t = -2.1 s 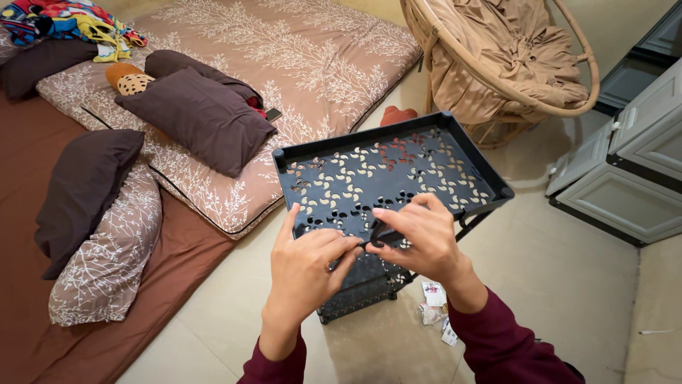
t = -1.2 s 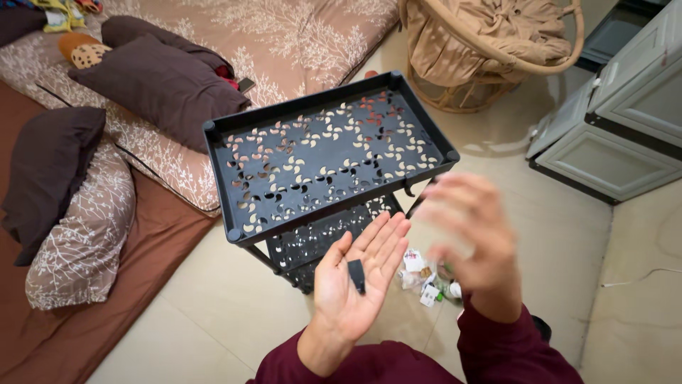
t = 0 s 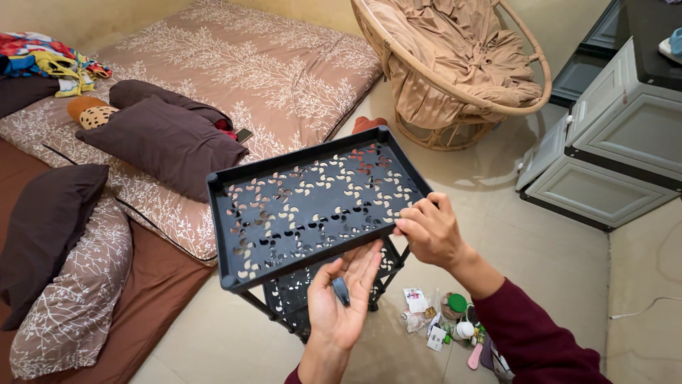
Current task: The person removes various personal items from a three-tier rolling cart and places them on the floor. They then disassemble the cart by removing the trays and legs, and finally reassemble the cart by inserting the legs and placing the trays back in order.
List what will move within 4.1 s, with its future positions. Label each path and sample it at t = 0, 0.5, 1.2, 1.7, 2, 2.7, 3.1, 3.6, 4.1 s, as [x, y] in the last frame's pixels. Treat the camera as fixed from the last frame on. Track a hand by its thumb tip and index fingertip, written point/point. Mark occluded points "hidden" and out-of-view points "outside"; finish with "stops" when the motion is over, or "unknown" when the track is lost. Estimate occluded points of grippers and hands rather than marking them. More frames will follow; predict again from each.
small black plastic hook: [341, 290] [347, 317] [320, 339] [323, 334] [326, 335] [345, 336] [415, 336] outside [465, 379]
small black plastic hook: [399, 227] [368, 316] [323, 339] [326, 334] [329, 335] [347, 336] [417, 339] outside [467, 382]
small black plastic hook: hidden hidden [359, 298] [359, 296] [369, 293] [357, 324] [415, 331] outside [465, 377]
left hand: [338, 262]/[361, 238] [334, 284]/[364, 266] [310, 311]/[324, 291] [312, 310]/[320, 288] [313, 312]/[321, 290] [333, 304]/[354, 286] [403, 313]/[412, 291] [446, 343]/[462, 345] [428, 349]/[440, 350]
right hand: [392, 226]/[398, 219] [369, 341]/[362, 293] [358, 310]/[354, 284] [357, 298]/[354, 286] [360, 296]/[360, 283] [376, 313]/[361, 286] [434, 335]/[416, 322] outside/[491, 378] [474, 378]/[472, 372]

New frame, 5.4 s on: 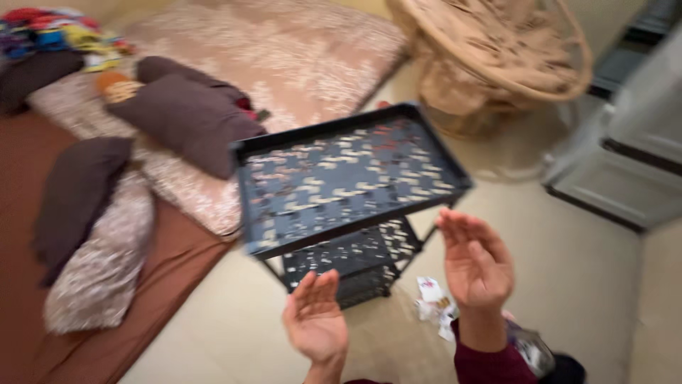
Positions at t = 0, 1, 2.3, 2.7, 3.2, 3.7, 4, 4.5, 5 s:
black perforated plastic tray: [343, 179] [339, 184] [319, 195] [320, 198] [320, 188] [319, 199] [320, 195] [319, 203] [337, 192]
left hand: [287, 299]/[310, 273] [283, 262]/[271, 245] [455, 212]/[455, 182] [445, 214]/[455, 189] [446, 202]/[454, 180] [367, 212]/[368, 212] [363, 211]/[361, 211] [367, 222]/[362, 222] [388, 291]/[391, 274]
right hand: [472, 243]/[469, 217] [241, 253]/[237, 235] [454, 215]/[448, 195] [434, 215]/[432, 202] [458, 208]/[442, 193] [409, 152]/[415, 123] [401, 140]/[400, 114] [404, 138]/[400, 113] [452, 132]/[442, 118]

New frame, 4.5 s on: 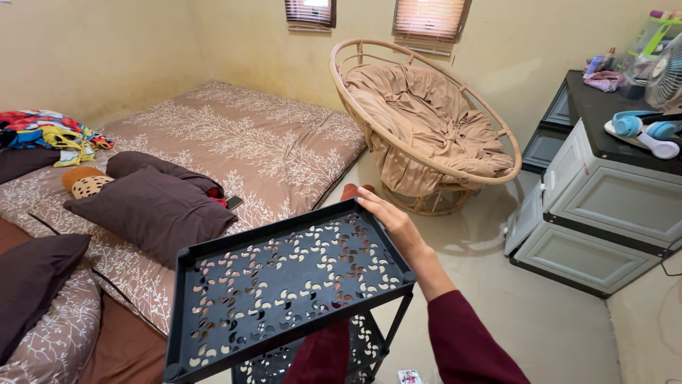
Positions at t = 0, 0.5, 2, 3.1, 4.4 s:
black perforated plastic tray: [290, 286] [306, 277] [317, 273] [273, 252] outside
left hand: [344, 297]/[339, 297] outside/[365, 367] [192, 274]/[186, 252] [143, 286]/[132, 248] outside
right hand: [368, 221]/[362, 199] [412, 216]/[400, 205] [218, 255]/[197, 253] [458, 255]/[434, 219] outside

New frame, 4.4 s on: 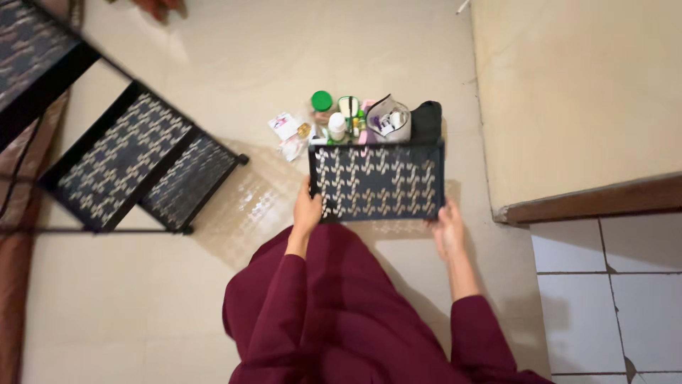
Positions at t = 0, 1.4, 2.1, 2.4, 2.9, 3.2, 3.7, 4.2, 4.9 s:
black cart pole: [148, 93] [148, 93] [148, 93] [148, 93] outside [113, 25] outside [100, 91] [379, 192]
left hand: [317, 195]/[308, 175] [309, 194]/[302, 185] [169, 248]/[169, 230] [68, 197]/[54, 177] [113, 90]/[88, 65] [161, 94]/[135, 73] [158, 89]/[128, 64] [32, 79]/outside [328, 186]/[336, 185]
right hand: [442, 208]/[443, 196] [413, 208]/[415, 203] [293, 139]/[278, 134] [158, 93]/[147, 76] [119, 77]/[110, 62] [145, 78]/[135, 65] [108, 62]/[101, 49] [200, 72]/[187, 66] [435, 195]/[429, 194]

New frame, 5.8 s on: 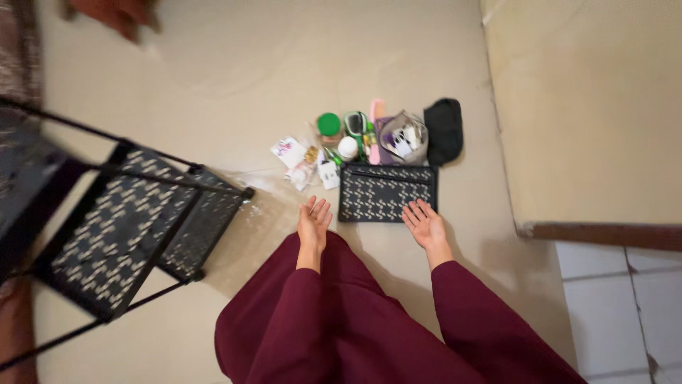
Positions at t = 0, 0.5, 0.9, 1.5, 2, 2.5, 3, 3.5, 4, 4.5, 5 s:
black cart pole: outside outside outside outside outside [392, 164] [401, 211] hidden hidden hidden hidden
left hand: [301, 206]/[315, 197] [71, 204]/[102, 165] outside [29, 122]/outside outside [320, 178]/[316, 162] [355, 212]/[353, 208] [227, 225]/[237, 205] outside outside outside
right hand: [429, 203]/[417, 199] [271, 84]/[253, 77] outside outside [76, 31]/[65, 27] [453, 163]/[455, 156] [451, 219]/[447, 216] [378, 153]/[369, 145] outside outside outside

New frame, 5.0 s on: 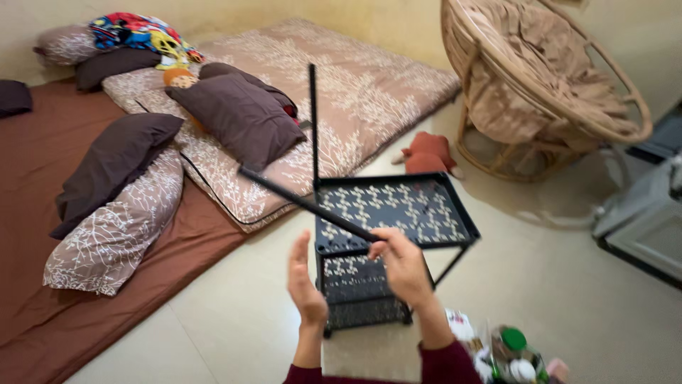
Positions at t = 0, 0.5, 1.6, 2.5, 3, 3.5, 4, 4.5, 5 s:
black cart pole: [311, 207] outside hidden hidden hidden hidden hidden hidden hidden
black cart pole: [314, 123] hidden hidden [306, 141] [304, 106] [415, 215] outside outside hidden
left hand: [298, 263]/[300, 234] [456, 357]/[468, 346] [469, 365]/[487, 364] [306, 195]/[310, 186] [303, 189]/[307, 184] [348, 209]/[333, 175] outside/[486, 382] outside [427, 345]/[430, 339]
right hand: [383, 246]/[374, 236] outside outside [309, 190]/[312, 182] [312, 169]/[311, 167] [464, 275]/[450, 273] outside outside outside

